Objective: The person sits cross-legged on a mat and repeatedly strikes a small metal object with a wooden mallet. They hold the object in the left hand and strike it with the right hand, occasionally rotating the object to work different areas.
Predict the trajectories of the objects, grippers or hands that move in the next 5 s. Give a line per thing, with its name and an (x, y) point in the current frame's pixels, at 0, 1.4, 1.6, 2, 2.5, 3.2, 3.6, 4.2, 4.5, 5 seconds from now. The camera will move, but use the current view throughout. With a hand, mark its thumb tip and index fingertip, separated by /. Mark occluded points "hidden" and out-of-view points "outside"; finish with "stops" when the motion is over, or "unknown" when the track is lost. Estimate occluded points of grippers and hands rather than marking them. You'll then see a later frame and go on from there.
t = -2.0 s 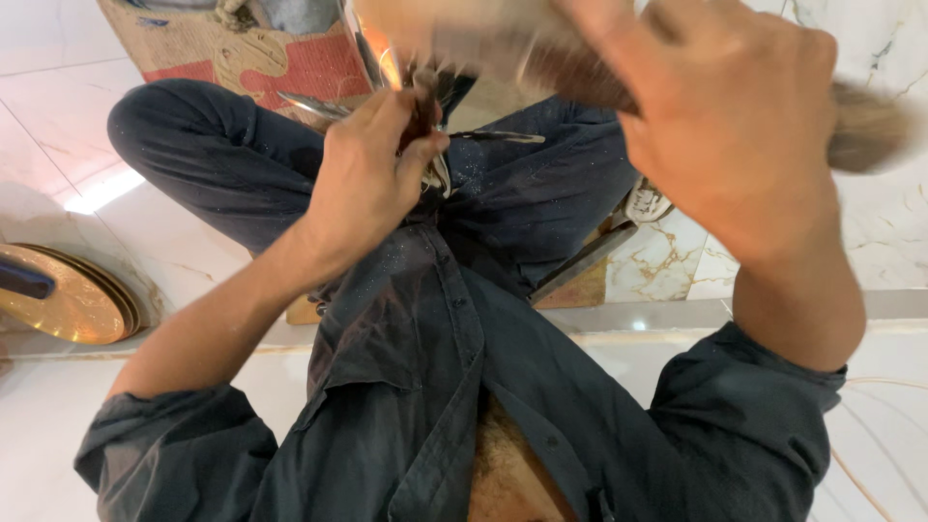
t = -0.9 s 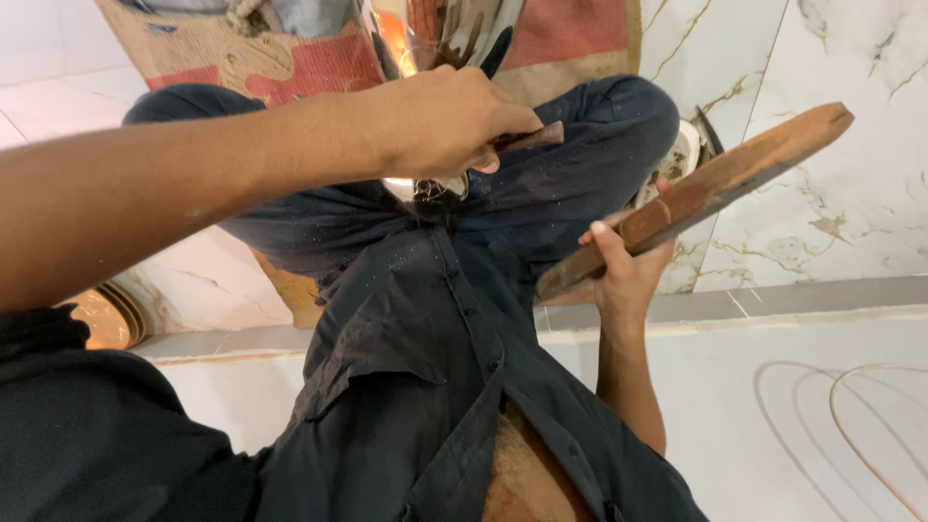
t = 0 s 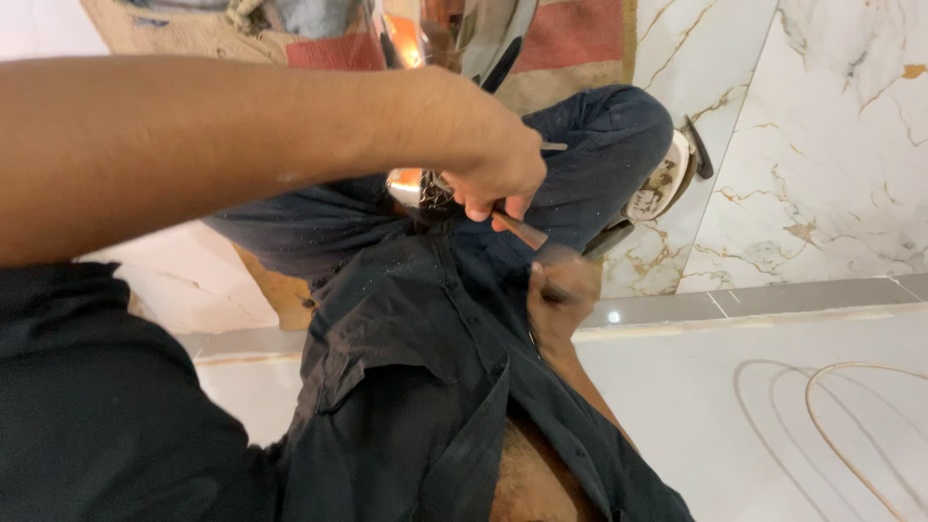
wooden mallet stick: (568, 281) (629, 193) (641, 181) (623, 143) (656, 108) (596, 199) (614, 207) (630, 170) (723, 141) (762, 97)
small metal punch: (518, 228) (533, 124) (537, 124) (515, 98) (478, 91) (519, 154) (517, 127) (527, 131) (512, 95) (505, 96)
left hand: (481, 217)/(501, 223) (499, 162)/(532, 105) (504, 161)/(525, 118) (491, 136)/(495, 96) (471, 133)/(467, 87) (481, 177)/(498, 153) (487, 160)/(534, 116) (492, 157)/(539, 108) (493, 140)/(518, 77) (495, 142)/(510, 79)
right hand: (535, 266)/(561, 262) (571, 229)/(636, 185) (584, 216)/(653, 161) (612, 192)/(661, 110) (655, 145)/(680, 57) (561, 233)/(619, 183) (558, 239)/(622, 198) (588, 217)/(656, 152) (653, 188)/(741, 116) (671, 149)/(743, 54)

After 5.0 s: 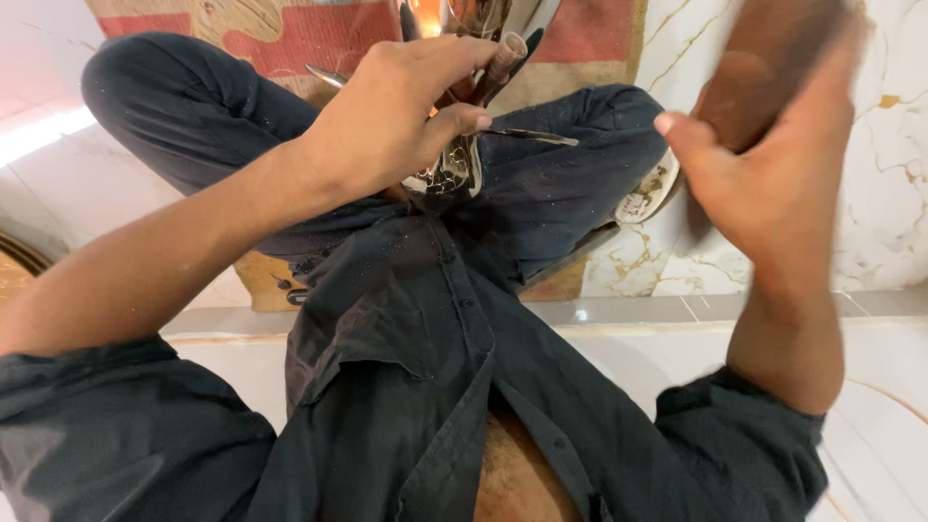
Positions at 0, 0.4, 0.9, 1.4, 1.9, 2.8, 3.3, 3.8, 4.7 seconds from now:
wooden mallet stick: (754, 87) (700, 45) (677, 49) (722, 67) (621, 205) (736, 219) (822, 80) (659, 42) (807, 217)
small metal punch: (496, 73) (454, 71) (471, 73) (480, 83) (331, 19) (561, 137) (529, 45) (470, 57) (586, 132)
shiny winged metal sculpture: (471, 29) (471, 29) (471, 29) (471, 29) (471, 29) (471, 29) (470, 56) (486, 71) (481, 24)
left hand: (484, 121)/(501, 54) (469, 112)/(450, 56) (481, 111)/(467, 71) (491, 123)/(480, 89) (382, 16)/(365, 2) (535, 149)/(585, 125) (530, 92)/(534, 34) (508, 75)/(483, 29) (551, 156)/(608, 127)
right hand: (660, 137)/(738, 41) (691, 101)/(717, 12) (712, 115)/outside (734, 160)/(669, 33) (641, 225)/(655, 171) (734, 271)/(834, 248) (765, 173)/(780, 18) (737, 121)/(755, 36) (729, 240)/(855, 216)

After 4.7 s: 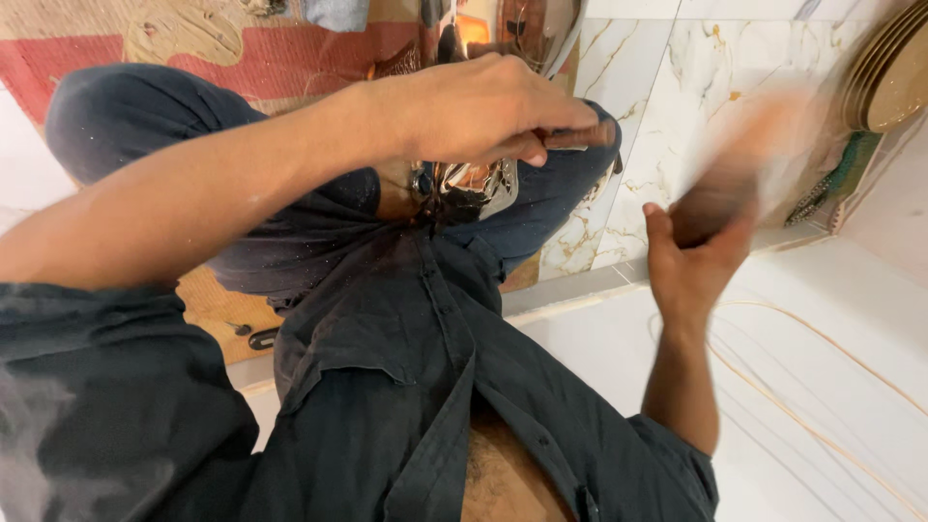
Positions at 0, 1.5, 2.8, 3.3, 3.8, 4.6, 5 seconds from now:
wooden mallet stick: (722, 188) (656, 107) (694, 130) (721, 231) (670, 158) (686, 129) (661, 240)
small metal punch: (574, 138) (557, 119) (545, 128) (545, 182) (533, 128) (522, 113) (532, 191)
left hand: (544, 161)/(594, 133) (528, 149)/(575, 98) (519, 159)/(567, 110) (514, 185)/(566, 167) (511, 155)/(529, 122) (509, 152)/(536, 94) (502, 197)/(550, 186)
right hand: (667, 213)/(756, 183) (678, 149)/(699, 74) (647, 164)/(688, 122) (624, 214)/(658, 210) (646, 186)/(714, 141) (664, 173)/(745, 114) (633, 224)/(683, 215)

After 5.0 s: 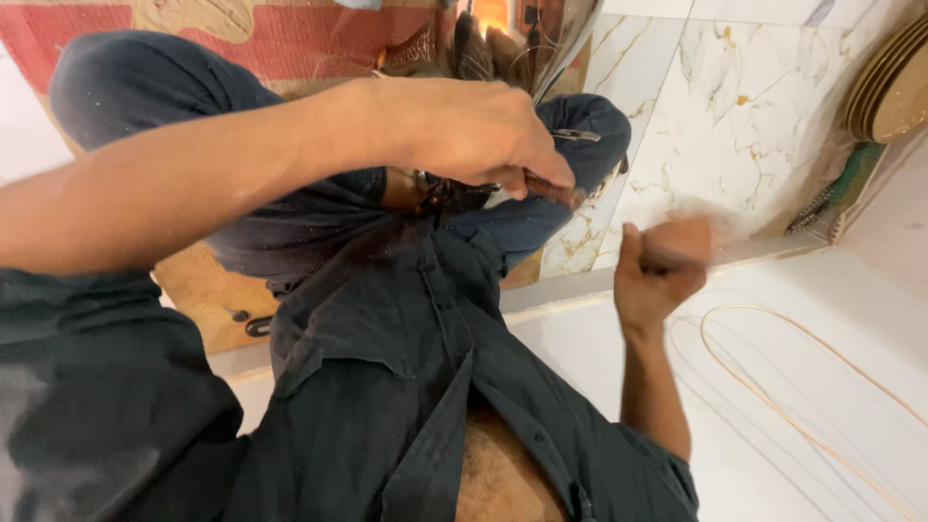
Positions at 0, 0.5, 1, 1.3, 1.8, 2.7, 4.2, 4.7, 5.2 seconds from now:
wooden mallet stick: (673, 246) (659, 235) (674, 143) (665, 135) (700, 36) (652, 20) (679, 228) (782, 173) (606, 85)
small metal punch: (551, 190) (516, 23) (541, 105) (536, 115) (471, 75) (490, 66) (527, 104) (536, 105) (419, 84)
shiny winged metal sculpture: (508, 55) (508, 55) (508, 55) (508, 55) (504, 64) (503, 63) (490, 40) (490, 40) (465, 45)
left hand: (520, 195)/(569, 186) (530, 87)/(537, 40) (518, 142)/(558, 83) (515, 140)/(553, 95) (489, 111)/(484, 49) (506, 114)/(498, 42) (538, 144)/(562, 112) (517, 143)/(554, 93) (438, 119)/(432, 80)
right hand: (645, 229)/(696, 222) (608, 232)/(658, 215) (669, 176)/(715, 125) (664, 173)/(746, 101) (682, 105)/outside (723, 75)/outside (626, 228)/(695, 219) (671, 191)/(745, 142) (606, 119)/(584, 29)

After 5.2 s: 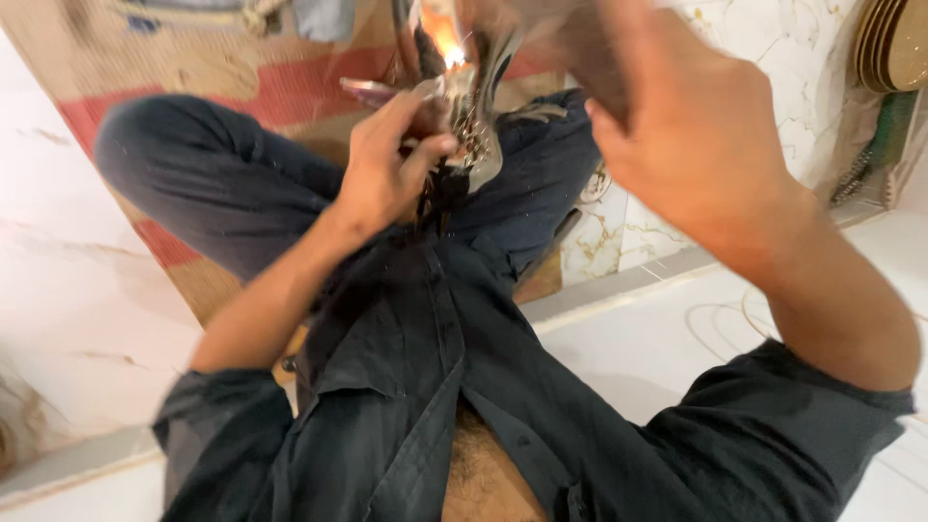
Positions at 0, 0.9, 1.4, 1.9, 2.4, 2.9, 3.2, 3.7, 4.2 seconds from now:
wooden mallet stick: (594, 58) (667, 92) (625, 34) (625, 41) (631, 143) (644, 207) (666, 183) (605, 115) (637, 202)
small metal punch: (428, 110) (384, 137) (425, 83) (450, 91) (488, 137) (522, 175) (405, 82) (423, 143) hidden
shiny winged metal sculpture: (464, 65) (434, 11) (462, 84) (461, 84) (444, 93) (444, 93) (444, 93) (467, 135) (455, 92)
left hand: (449, 140)/(439, 104) (408, 125)/(382, 109) (457, 114)/(436, 54) (470, 127)/(459, 86) (494, 160)/(513, 126) (495, 187)/(537, 168) (468, 104)/(460, 86) (456, 142)/(429, 127) (446, 170)/(439, 168)
right hand: (603, 95)/(562, 5) (480, 78)/(380, 2) (605, 47)/outside (644, 82)/outside (649, 159)/(683, 113) (635, 202)/(692, 187) (621, 195)/(686, 167) (632, 129)/(568, 77) (571, 159)/(453, 152)

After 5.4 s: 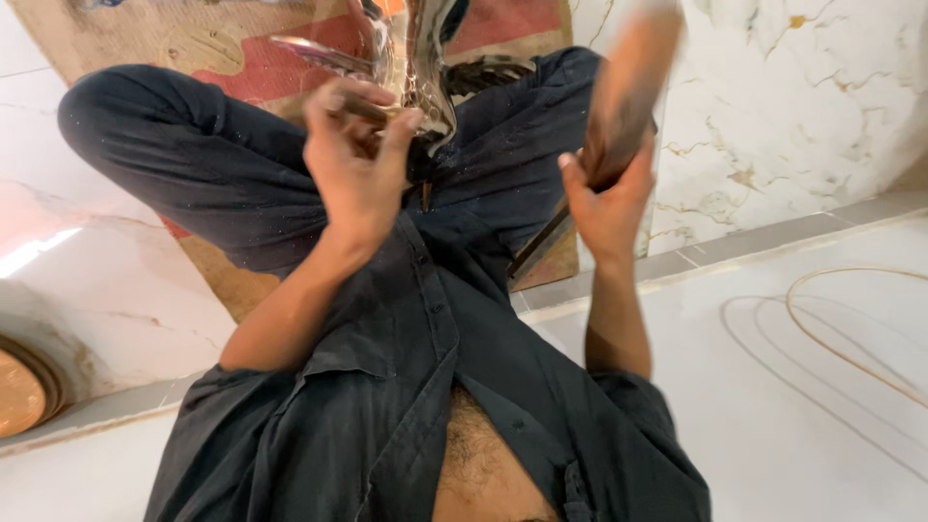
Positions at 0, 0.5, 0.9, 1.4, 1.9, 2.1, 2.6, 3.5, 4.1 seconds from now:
wooden mallet stick: (624, 116) (439, 103) (653, 111) (627, 101) (589, 156) (571, 175) (588, 119) (670, 91) (623, 153)
small metal punch: (362, 107) (354, 149) (372, 129) (452, 96) (498, 131) (496, 151) (431, 87) (456, 93) (506, 125)
shiny winged metal sculpture: (410, 61) (410, 99) (410, 122) (430, 56) (423, 39) stops
left hand: (403, 110)/(360, 90) (395, 126)/(364, 122) (399, 115)/(384, 110) (454, 119)/(467, 90) (475, 157)/(502, 128) (470, 167)/(497, 147) (450, 115)/(437, 63) (457, 122)/(463, 76) (481, 151)/(515, 120)
right hand: (567, 160)/(630, 113) (589, 109)/(526, 104) (588, 83)/(513, 45) (620, 131)/(612, 78) (564, 185)/(616, 154) (545, 188)/(579, 174) (550, 160)/(615, 101) (617, 124)/(696, 47) (566, 181)/(610, 133)

